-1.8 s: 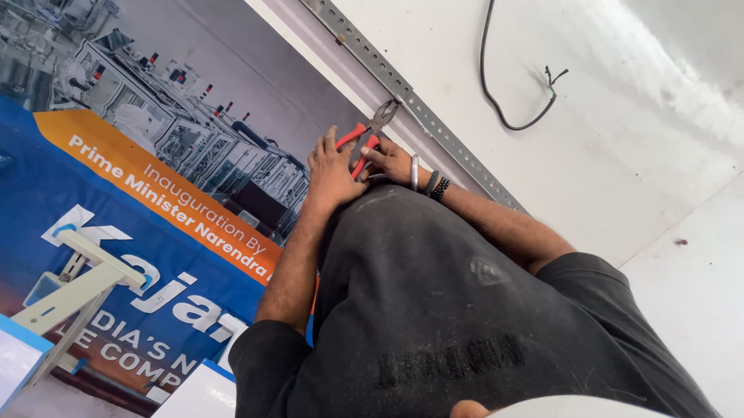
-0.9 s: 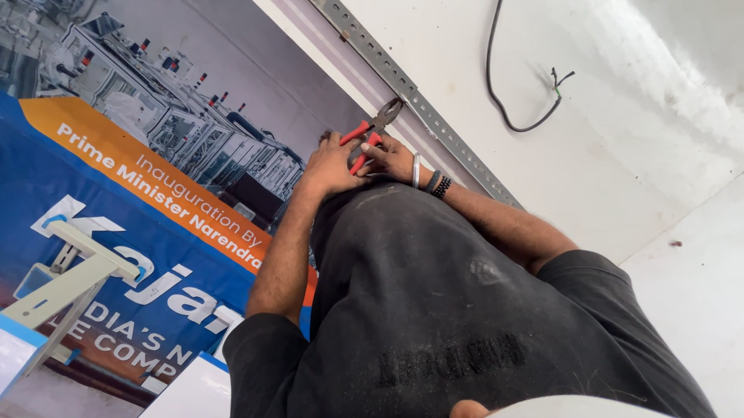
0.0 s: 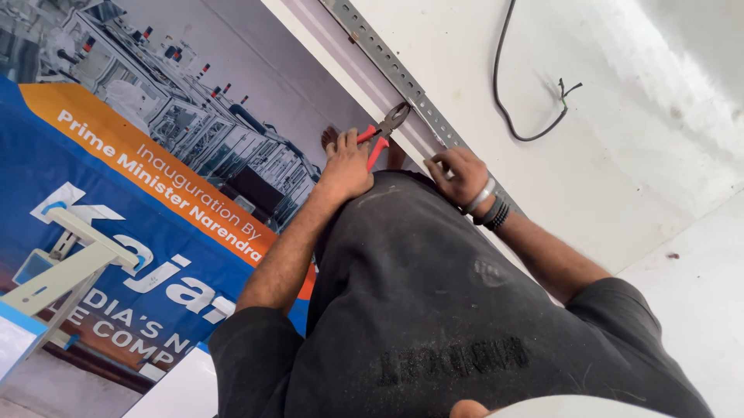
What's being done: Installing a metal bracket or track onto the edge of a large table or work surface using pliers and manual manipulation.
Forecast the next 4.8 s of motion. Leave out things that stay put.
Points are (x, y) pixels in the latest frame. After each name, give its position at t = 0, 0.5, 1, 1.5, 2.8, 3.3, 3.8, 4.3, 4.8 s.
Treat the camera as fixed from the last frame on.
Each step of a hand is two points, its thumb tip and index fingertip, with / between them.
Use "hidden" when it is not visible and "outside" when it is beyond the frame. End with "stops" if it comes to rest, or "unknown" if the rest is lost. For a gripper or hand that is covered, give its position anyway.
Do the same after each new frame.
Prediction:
red-handled pliers: (382, 131) (374, 135) (372, 136) (366, 138) (376, 160) (373, 153) (374, 151) (373, 151) (370, 145)
small silver wrench: (442, 166) (418, 129) (417, 130) (407, 131) (339, 40) (362, 84) (365, 68) (408, 117) (405, 129)
left hand: (365, 172)/(363, 146) (356, 177)/(360, 144) (356, 175)/(363, 148) (354, 169)/(347, 135) (368, 189)/(357, 152) (365, 185)/(356, 147) (365, 184)/(355, 146) (365, 183)/(354, 146) (364, 182)/(348, 138)
right hand: (426, 164)/(434, 160) (431, 150)/(420, 123) (431, 150)/(418, 126) (412, 152)/(410, 127) (328, 38)/(336, 40) (359, 88)/(364, 82) (361, 74)/(362, 65) (420, 110)/(431, 106) (414, 132)/(426, 134)

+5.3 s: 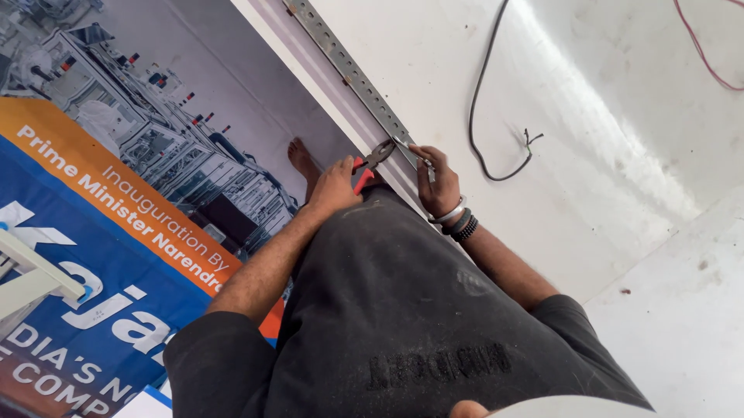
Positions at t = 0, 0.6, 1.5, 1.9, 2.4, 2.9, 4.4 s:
red-handled pliers: (367, 165) (370, 169) (372, 171) (373, 175) (371, 168) (371, 170) (335, 132)
small silver wrench: (413, 153) (401, 153) hidden hidden hidden (390, 110) (396, 110)
left hand: (358, 196)/(348, 154) (360, 200)/(350, 158) (361, 204)/(352, 162) (364, 203)/(357, 170) (359, 197)/(349, 157) (361, 196)/(358, 179) (330, 162)/(325, 138)
right hand: (419, 161)/(428, 149) (408, 157)/(407, 174) (387, 121)/(390, 142) (372, 104)/(372, 120) (354, 75)/(358, 84) (378, 112)/(389, 118) (383, 108)/(388, 120)

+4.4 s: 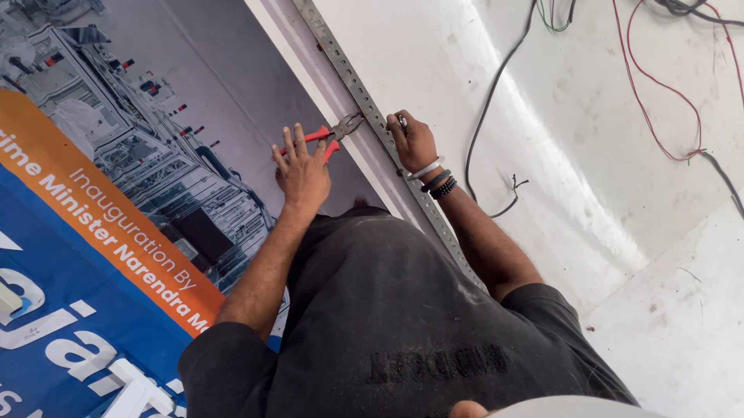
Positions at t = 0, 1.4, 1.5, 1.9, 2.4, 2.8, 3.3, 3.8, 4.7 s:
red-handled pliers: (334, 135) (329, 135) (330, 134) (330, 137) (334, 140) (336, 142) (337, 149) (341, 156) (341, 155)
small silver wrench: (402, 120) (399, 123) (399, 125) (392, 126) (385, 126) (382, 135) (372, 137) (366, 132) hidden
left hand: (326, 165)/(323, 140) (325, 162)/(324, 144) (326, 161)/(320, 143) (327, 163)/(323, 146) (328, 165)/(322, 149) (319, 174)/(322, 135) (320, 183)/(318, 142) (332, 191)/(320, 151) (324, 190)/(324, 156)
right hand: (390, 116)/(391, 129) (399, 118)/(395, 120) (399, 120)/(396, 123) (397, 124)/(391, 124) (386, 128)/(379, 126) (384, 141)/(378, 135) (380, 140)/(382, 160) (375, 119)/(375, 143) (331, 58)/(324, 42)

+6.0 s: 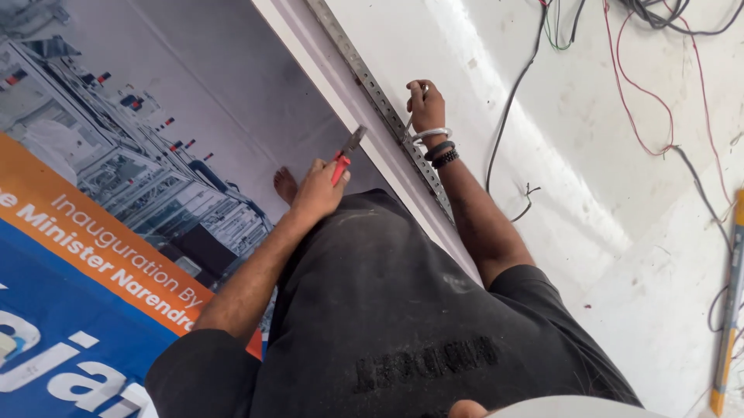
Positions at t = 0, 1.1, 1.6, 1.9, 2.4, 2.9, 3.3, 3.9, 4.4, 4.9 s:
red-handled pliers: (345, 153) (338, 119) (342, 118) (341, 119) (339, 123) (340, 118) (344, 116) (344, 119) (336, 126) (328, 126)
small silver wrench: (422, 88) (418, 98) (405, 93) (401, 93) (398, 99) (395, 110) (395, 110) (388, 111) (377, 118) (372, 120)
left hand: (348, 175)/(340, 166) (335, 147)/(330, 126) (336, 147)/(332, 125) (333, 151)/(330, 125) (328, 152)/(327, 127) (329, 145)/(327, 121) (330, 130)/(330, 122) (323, 138)/(322, 105) (324, 138)/(315, 115) (313, 135)/(308, 116)
right hand: (413, 82)/(410, 87) (429, 97)/(421, 87) (412, 97)/(403, 88) (412, 103)/(402, 91) (408, 108)/(399, 94) (406, 129)/(403, 111) (403, 122)/(401, 111) (397, 119)/(391, 105) (384, 122)/(378, 112) (377, 128)/(373, 116)

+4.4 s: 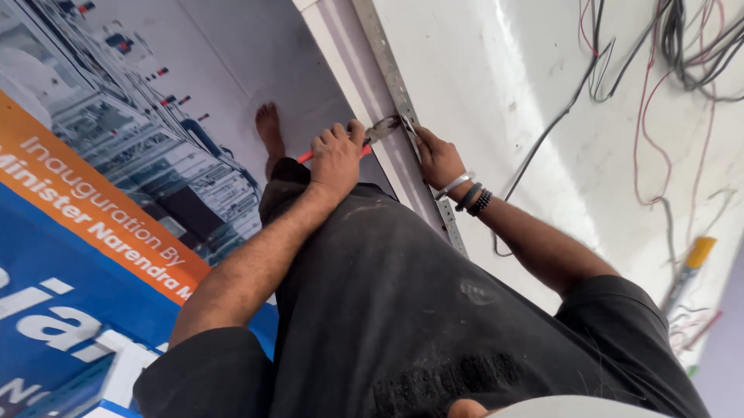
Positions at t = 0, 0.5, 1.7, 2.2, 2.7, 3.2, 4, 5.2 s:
red-handled pliers: (369, 137) (360, 136) (381, 76) (199, 21) (130, 88) (248, 131) (398, 185) (398, 161)
small silver wrench: (412, 134) (405, 133) (351, 157) (215, 72) (97, 114) (223, 155) (457, 237) (471, 156)
left hand: (354, 148)/(348, 125) (344, 144)/(341, 124) (380, 86)/(368, 80) (184, 15)/(170, 3) (106, 93)/(105, 88) unknown
right hand: (418, 138)/(413, 127) (409, 143)/(407, 129) (335, 138)/(342, 151) (198, 53)/(196, 54) (95, 106)/(114, 92) (229, 152)/(244, 147) (456, 244)/(449, 235) (470, 166)/(479, 153)

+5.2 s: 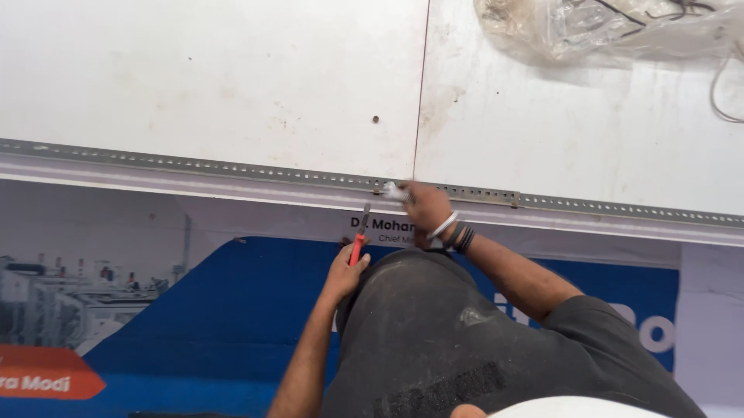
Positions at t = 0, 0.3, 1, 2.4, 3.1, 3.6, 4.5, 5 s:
red-handled pliers: (360, 235) (358, 218) (353, 218) (354, 214) (355, 215) (355, 212) (336, 221) (335, 222)
small silver wrench: (398, 193) (398, 185) (364, 218) (365, 217) (366, 217) (366, 214) (376, 183) (352, 189)
small metal bolt: hidden (415, 107) (447, 120) stops
left hand: (366, 257)/(363, 241) (368, 249)/(358, 228) (382, 259)/(352, 231) (375, 253)/(350, 226) (383, 259)/(349, 226) (355, 236)/(350, 227) (350, 260)/(318, 226) (350, 261)/(315, 228)
right hand: (402, 198)/(401, 186) (391, 193)/(406, 203) (356, 234)/(371, 237) (356, 230)/(370, 234) (356, 231)/(367, 234) (357, 229)/(377, 227) (378, 188)/(375, 182) (370, 196)/(361, 187)

